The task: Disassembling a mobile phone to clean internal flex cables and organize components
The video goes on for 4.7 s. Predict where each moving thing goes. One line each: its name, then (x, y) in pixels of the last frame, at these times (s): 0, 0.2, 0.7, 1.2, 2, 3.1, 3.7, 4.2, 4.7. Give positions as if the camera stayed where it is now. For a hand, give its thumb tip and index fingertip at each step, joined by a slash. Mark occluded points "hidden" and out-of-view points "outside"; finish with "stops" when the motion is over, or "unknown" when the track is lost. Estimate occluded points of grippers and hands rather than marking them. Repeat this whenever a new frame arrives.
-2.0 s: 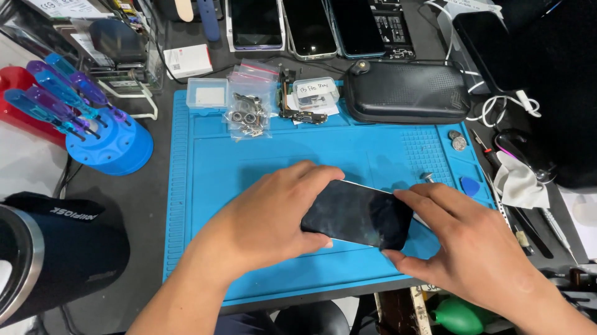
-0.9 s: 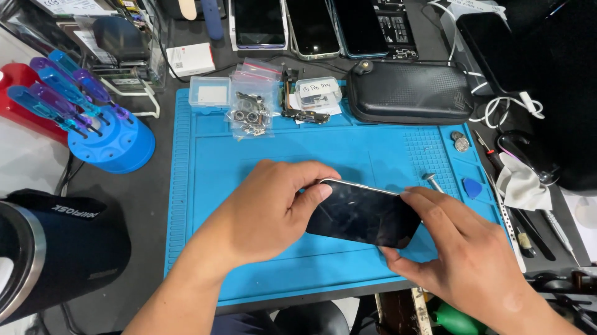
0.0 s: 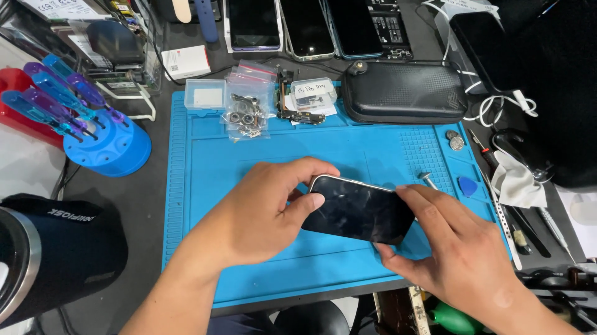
silver-edged smartphone with black screen: (358, 210) (363, 196) (375, 200) (380, 199) (373, 203) (373, 206) (377, 186) (351, 218) (347, 222)
left hand: (318, 195)/(336, 177) (311, 183)/(329, 170) (312, 187)/(324, 173) (318, 204)/(310, 215) (403, 191)/(404, 165) (398, 184)/(407, 169) (367, 223)/(353, 147) (327, 254)/(338, 194) (322, 252)/(324, 215)
right hand: (382, 239)/(402, 191) (398, 234)/(426, 168) (452, 202)/(425, 179) (454, 189)/(426, 167) (407, 198)/(372, 182) (415, 198)/(387, 200) (437, 167)/(409, 180) (382, 253)/(377, 183) (362, 254)/(354, 194)

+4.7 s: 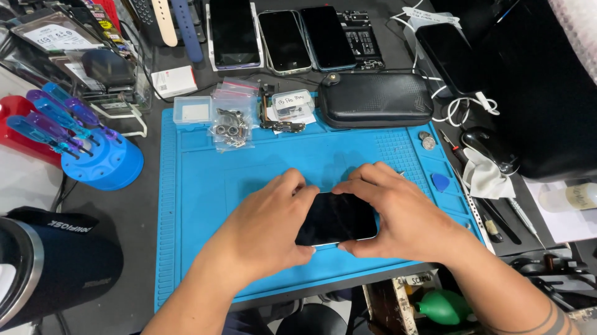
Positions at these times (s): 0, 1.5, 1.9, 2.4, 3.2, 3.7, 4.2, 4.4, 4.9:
silver-edged smartphone with black screen: (328, 220) (319, 219) (321, 219) (341, 211) (336, 206) (342, 168) (363, 153) (361, 155) (355, 163)
left hand: (307, 249)/(307, 214) (295, 263)/(277, 223) (282, 258)/(274, 213) (308, 217)/(317, 165) (299, 189)/(316, 172) (282, 168)/(298, 138) (309, 185)/(321, 139) (313, 194)/(322, 150) (314, 188)/(327, 173)
right hand: (343, 248)/(334, 193) (343, 249)/(331, 195) (344, 249)/(330, 196) (349, 243)/(360, 187) (359, 234)/(367, 182) (389, 204)/(418, 136) (365, 196)/(360, 209) (365, 193)/(362, 208) (365, 197)/(371, 214)

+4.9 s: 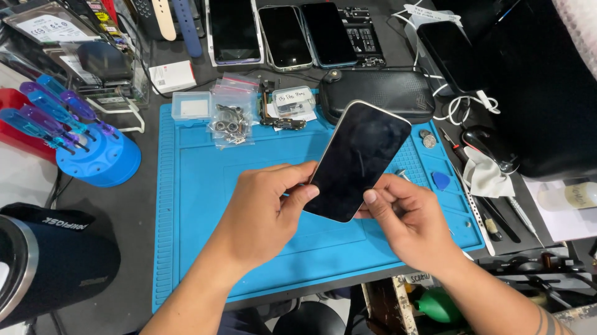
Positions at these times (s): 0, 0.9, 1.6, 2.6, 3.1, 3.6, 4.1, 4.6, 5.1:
silver-edged smartphone with black screen: (356, 161) (348, 182) (350, 184) (354, 192) (349, 195) (347, 193) (346, 197) (346, 202) (345, 195)
left hand: (314, 186)/(328, 171) (314, 179)/(322, 182) (314, 179)/(326, 171) (338, 196)/(356, 154) (359, 213)/(357, 150) (360, 214)/(357, 155) (362, 216)/(366, 160) (349, 195)/(350, 190) (338, 184)/(336, 181)
right hand: (366, 195)/(372, 213) (348, 216)/(362, 222) (360, 210)/(371, 214) (390, 200)/(372, 190) (386, 205)/(371, 193) (387, 203)/(366, 188) (386, 205)/(361, 193) (384, 214)/(367, 190) (372, 213)/(359, 203)

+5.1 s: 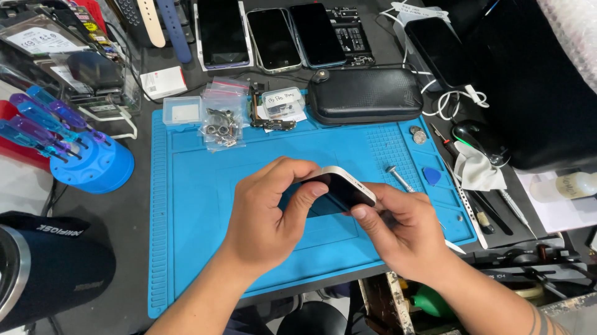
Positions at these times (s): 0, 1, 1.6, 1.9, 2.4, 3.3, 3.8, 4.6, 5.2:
silver-edged smartphone with black screen: (330, 194) (354, 168) (357, 162) (356, 165) (328, 177) (310, 187) (310, 188) (319, 183) (317, 180)
tiny phone screw: hidden hidden hidden hidden hidden (386, 143) (393, 133) (363, 176) hidden
left hand: (320, 183)/(320, 180) (314, 185)/(331, 167) (314, 189)/(338, 174) (312, 184)/(335, 180) (357, 213)/(312, 123) (317, 213)/(316, 146) (317, 215)/(316, 151) (330, 206)/(321, 141) (331, 202)/(312, 136)
right hand: (358, 211)/(347, 201) (360, 194)/(370, 205) (345, 213)/(362, 214) (358, 201)/(362, 218) (334, 222)/(344, 237) (393, 147)/(388, 141) (398, 133)/(396, 133) (371, 179)/(369, 175) (369, 189)/(362, 166)

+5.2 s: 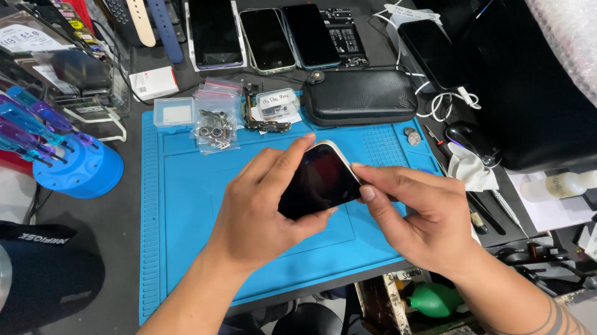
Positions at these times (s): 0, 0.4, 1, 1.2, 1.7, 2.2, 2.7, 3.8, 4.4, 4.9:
silver-edged smartphone with black screen: (313, 183) (312, 180) (311, 179) (311, 180) (311, 181) (321, 192) (324, 197) (324, 197) (324, 195) (314, 182)
tiny phone screw: hidden hidden hidden hidden (380, 148) (357, 170) (357, 176) (356, 173) (347, 171) hidden
left hand: (328, 205)/(308, 138) (328, 207)/(305, 140) (327, 208)/(303, 141) (326, 208)/(305, 142) (328, 208)/(306, 142) (334, 219)/(321, 150) (338, 231)/(328, 154) (343, 237)/(333, 156) (344, 232)/(328, 153) (336, 202)/(316, 148)
right hand: (367, 193)/(359, 169) (396, 148)/(391, 142) (388, 145)/(389, 146) (388, 146)/(390, 147) (386, 152)/(384, 153) (365, 171)/(364, 173) (370, 176)/(366, 180) (365, 178)/(361, 173) (371, 180)/(355, 175) (353, 184)/(346, 180)

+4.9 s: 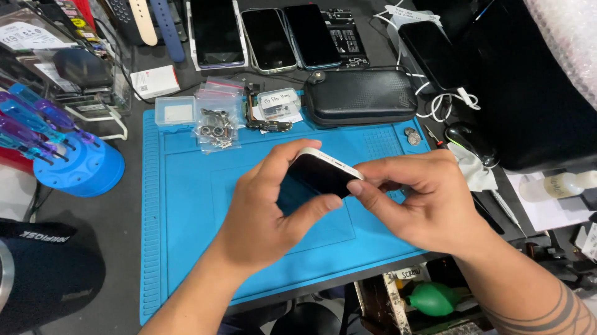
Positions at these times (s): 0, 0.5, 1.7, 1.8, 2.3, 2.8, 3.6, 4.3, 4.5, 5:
silver-edged smartphone with black screen: (314, 181) (301, 192) (282, 195) (283, 194) (292, 195) (358, 183) (365, 198) (364, 201) stops
black screwdriver with taped handle: hidden hidden (466, 212) (472, 215) (520, 180) (513, 133) (494, 170) (501, 185) (504, 181) (496, 178)
left hand: (336, 201)/(316, 147) (305, 182)/(302, 172) (295, 183)/(292, 174) (301, 186)/(298, 178) (308, 184)/(306, 173) (380, 189)/(381, 185) (387, 206)/(392, 199) (385, 209)/(391, 203) stops
right hand: (353, 184)/(346, 180) (393, 197)/(392, 146) (465, 213)/(471, 208) (469, 225)/(475, 212) (541, 191)/(557, 177) (519, 139)/outside (503, 173)/(595, 126) (550, 190)/outside (547, 183)/outside (563, 173)/(579, 128)

